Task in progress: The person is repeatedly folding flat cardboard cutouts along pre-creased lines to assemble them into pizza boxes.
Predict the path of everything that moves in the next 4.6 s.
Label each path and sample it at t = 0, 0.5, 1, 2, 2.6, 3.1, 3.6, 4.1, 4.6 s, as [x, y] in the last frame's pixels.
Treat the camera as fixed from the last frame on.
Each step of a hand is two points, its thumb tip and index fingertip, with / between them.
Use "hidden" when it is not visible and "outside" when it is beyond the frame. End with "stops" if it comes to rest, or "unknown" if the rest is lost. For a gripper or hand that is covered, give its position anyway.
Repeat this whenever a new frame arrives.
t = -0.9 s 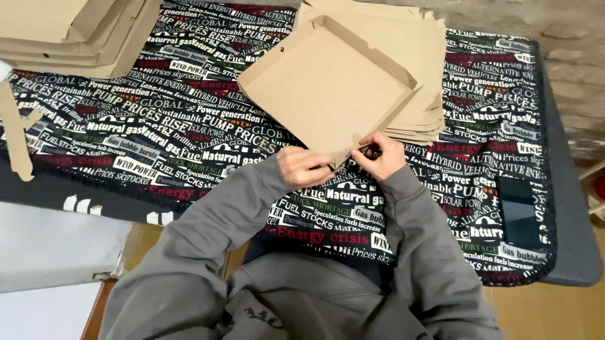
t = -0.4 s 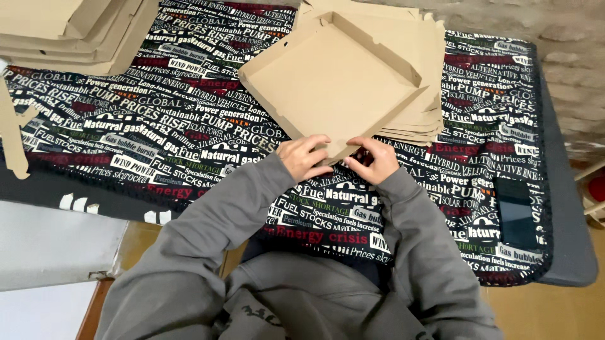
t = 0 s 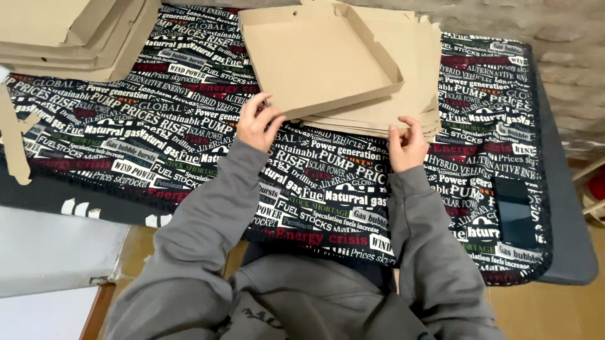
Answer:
folded cardboard box tray: [320, 59] [286, 31] [160, 38] [182, 75] stops
flat cardboard box cutout: [405, 62] [405, 62] [405, 62] [364, 71] [364, 78] [360, 82] [351, 96] [340, 88] [343, 84]
left hand: [287, 115]/[281, 114] [258, 101]/[250, 101] [219, 92]/[212, 95] [298, 112]/[303, 111] [306, 138]/[303, 124] [320, 138]/[319, 129] [275, 114]/[281, 105] [296, 116]/[291, 120] [268, 113]/[266, 107]
right hand: [392, 127]/[399, 118] [390, 130]/[394, 122] [375, 137]/[375, 131] [380, 132]/[385, 115] [367, 144]/[380, 125] [379, 134]/[385, 126] [404, 135]/[407, 122] [384, 137]/[412, 106] [406, 123]/[412, 122]

